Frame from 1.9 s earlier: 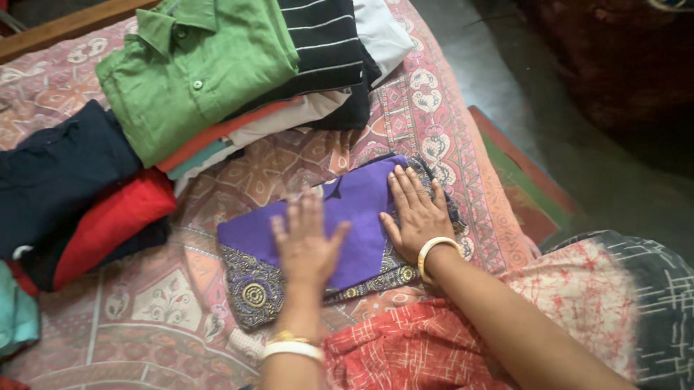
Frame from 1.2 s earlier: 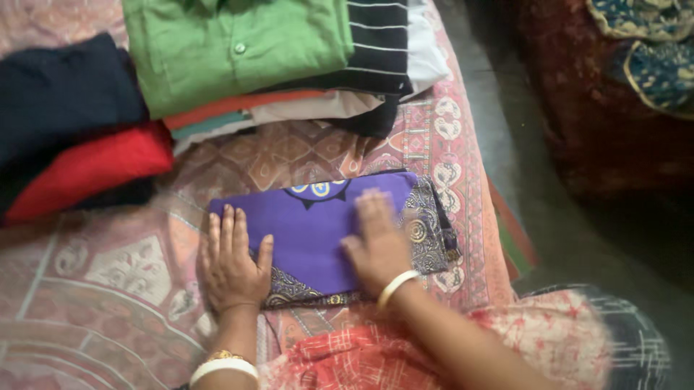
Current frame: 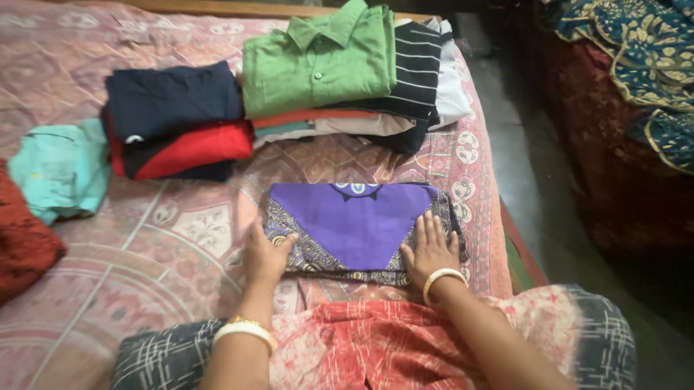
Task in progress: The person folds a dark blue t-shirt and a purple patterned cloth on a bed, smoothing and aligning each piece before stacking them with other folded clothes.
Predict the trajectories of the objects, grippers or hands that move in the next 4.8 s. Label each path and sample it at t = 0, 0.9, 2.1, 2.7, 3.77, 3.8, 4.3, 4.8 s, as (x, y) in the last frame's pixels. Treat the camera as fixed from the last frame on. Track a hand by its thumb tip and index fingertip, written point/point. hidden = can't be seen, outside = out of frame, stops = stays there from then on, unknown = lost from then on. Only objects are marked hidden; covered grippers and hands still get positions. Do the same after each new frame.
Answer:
purple patterned cloth: (360, 231) (357, 255) (378, 229) (370, 216) (368, 247) (368, 245) (357, 248) (347, 251)
left hand: (296, 234)/(258, 215) (286, 279)/(286, 273) (335, 217)/(325, 199) (345, 242)/(324, 219) (352, 241)/(321, 233) (352, 238)/(323, 227) (370, 258)/(347, 221) (357, 258)/(335, 225)
right hand: (403, 245)/(423, 215) (369, 279)/(365, 290) (423, 227)/(412, 186) (403, 241)/(414, 199) (389, 262)/(404, 245) (389, 265)/(402, 247) (377, 284)/(389, 270) (346, 254)/(349, 220)

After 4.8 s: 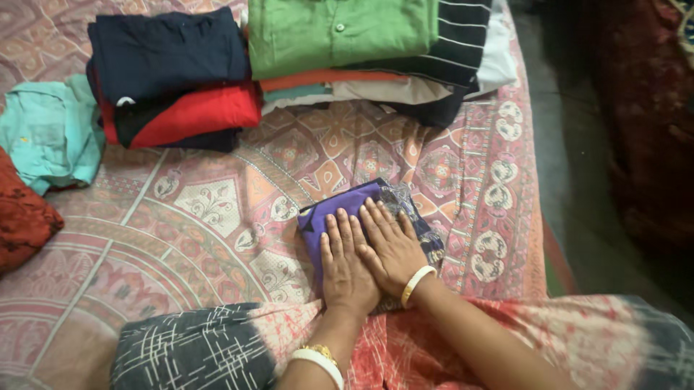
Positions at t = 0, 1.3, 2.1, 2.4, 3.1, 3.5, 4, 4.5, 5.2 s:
left hand: (373, 251)/(350, 213) (353, 217)/(318, 191) (343, 217)/(317, 190) (351, 232)/(320, 201) (354, 237)/(331, 206) (360, 238)/(331, 205) (362, 233)/(327, 200) (366, 216)/(337, 187) (378, 265)/(353, 226)
right hand: (362, 247)/(366, 208) (370, 239)/(374, 202) (351, 213)/(359, 175) (360, 240)/(368, 199) (349, 210)/(357, 174) (352, 225)/(361, 187) (364, 237)/(365, 196) (359, 217)/(357, 186) (361, 249)/(368, 209)

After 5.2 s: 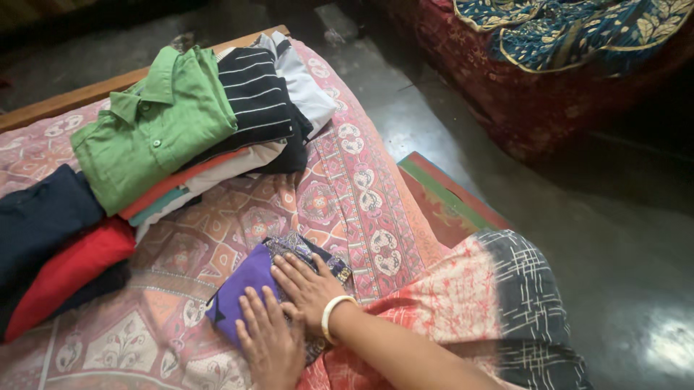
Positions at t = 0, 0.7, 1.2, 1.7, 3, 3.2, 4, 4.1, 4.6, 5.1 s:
purple patterned cloth: (278, 297) (278, 297) (278, 297) (278, 297) (278, 297) (300, 303) (155, 292) (71, 239) (36, 222) (36, 222)
left hand: (300, 313)/(263, 290) (297, 288)/(259, 265) (295, 281)/(257, 259) (298, 320)/(262, 297) (293, 297)/(234, 286) (300, 339)/(227, 321) (285, 351)/(247, 323) (283, 346)/(248, 318) (294, 346)/(264, 315) (272, 337)/(240, 312)
right hand: (283, 305)/(275, 267) (279, 295)/(270, 258) (275, 289)/(268, 255) (283, 318)/(270, 283) (287, 299)/(297, 241) (308, 290)/(330, 235) (183, 265)/(172, 235) (110, 211)/(113, 184) (217, 219)/(212, 196) (312, 292)/(314, 267)

